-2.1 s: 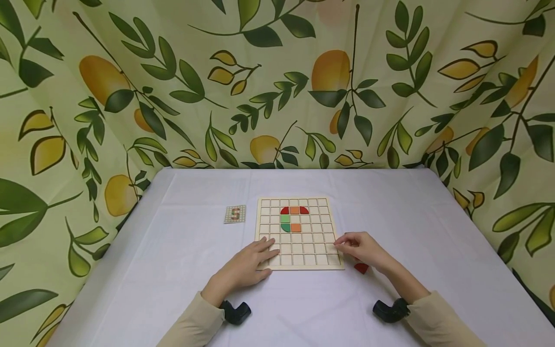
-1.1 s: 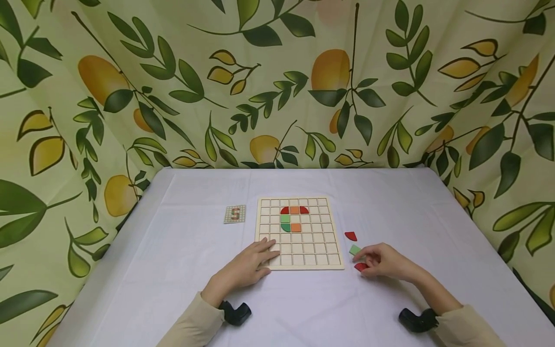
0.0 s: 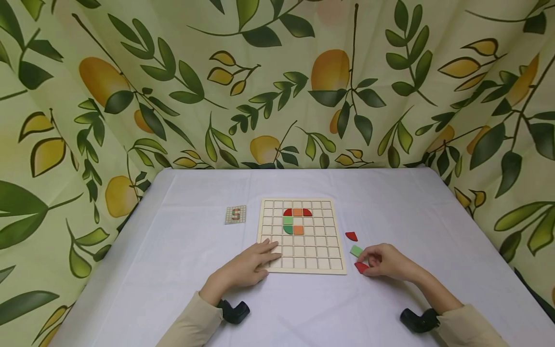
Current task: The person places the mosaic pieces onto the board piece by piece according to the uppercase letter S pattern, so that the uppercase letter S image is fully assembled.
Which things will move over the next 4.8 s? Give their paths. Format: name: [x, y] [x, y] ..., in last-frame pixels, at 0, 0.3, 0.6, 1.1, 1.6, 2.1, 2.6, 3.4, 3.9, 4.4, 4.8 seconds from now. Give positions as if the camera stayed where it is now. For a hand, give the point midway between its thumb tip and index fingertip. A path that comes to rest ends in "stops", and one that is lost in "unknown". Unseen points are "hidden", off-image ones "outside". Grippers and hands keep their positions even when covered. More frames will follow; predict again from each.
red quarter-circle mosaic piece: [362, 267] [360, 265] [356, 262] [348, 254] [339, 247] [331, 240] [323, 235] [313, 230] [312, 228] stops
right hand: [364, 273] [364, 271] [361, 268] [353, 260] [344, 252] [335, 245] [326, 239] [317, 232] [314, 232] stops

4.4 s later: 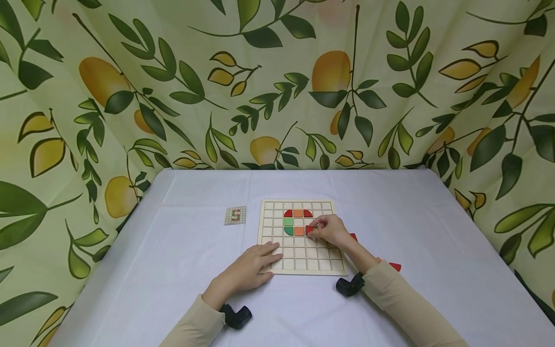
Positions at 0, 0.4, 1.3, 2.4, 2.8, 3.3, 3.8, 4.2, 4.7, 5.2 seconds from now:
right hand: [312, 233] [312, 234] [313, 231] [323, 237] [330, 241] [338, 247] [352, 249] [360, 254] stops

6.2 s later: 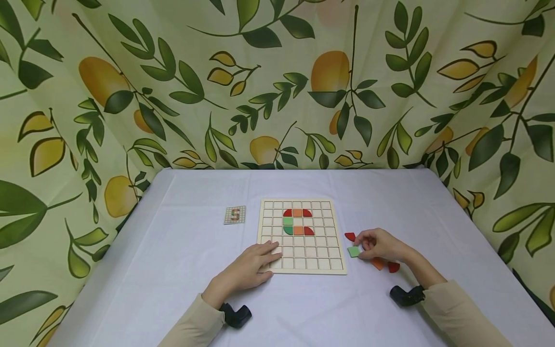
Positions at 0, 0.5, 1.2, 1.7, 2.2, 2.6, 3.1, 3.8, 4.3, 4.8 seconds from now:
light green square mosaic piece: [354, 252] [352, 251] [344, 245] [335, 243] [328, 240] [323, 239] [317, 240] [311, 240] stops
right hand: [360, 255] [359, 255] [351, 250] [342, 247] [336, 245] [330, 244] [324, 244] [318, 244] stops

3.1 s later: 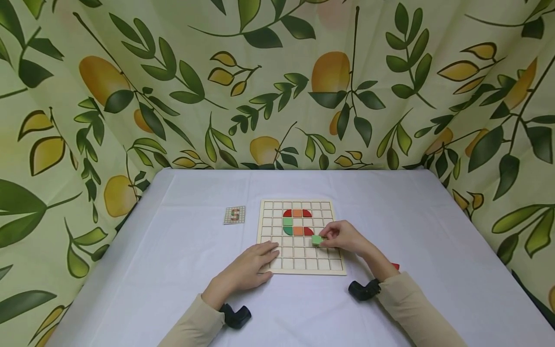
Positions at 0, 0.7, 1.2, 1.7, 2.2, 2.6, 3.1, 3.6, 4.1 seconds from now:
right hand: [324, 244] [318, 245] [317, 245] [316, 244] [316, 244] [323, 246] [336, 250] [346, 254] [361, 254]

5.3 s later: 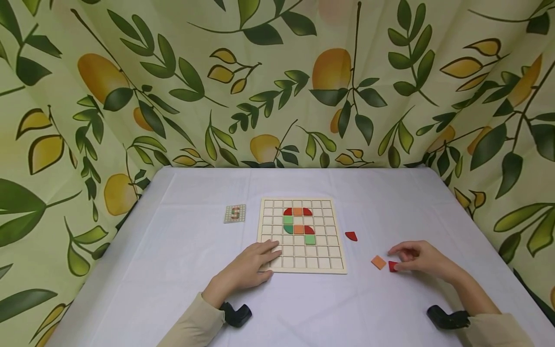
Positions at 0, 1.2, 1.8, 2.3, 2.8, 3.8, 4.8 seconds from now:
red quarter-circle mosaic piece: [394, 266] [394, 265] [392, 265] [390, 260] [380, 255] [361, 248] [344, 246]
right hand: [398, 264] [401, 271] [398, 270] [396, 265] [386, 259] [366, 253] [350, 251]

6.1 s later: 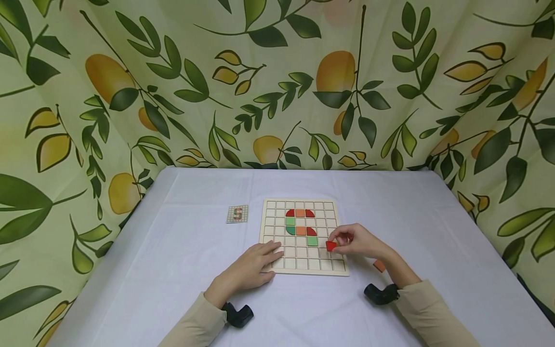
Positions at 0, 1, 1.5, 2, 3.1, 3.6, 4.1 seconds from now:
red quarter-circle mosaic piece: [331, 246] [321, 248] [317, 250] [314, 251] stops
right hand: [335, 250] [324, 252] [321, 254] [318, 254] [316, 255] [317, 255] [320, 255]

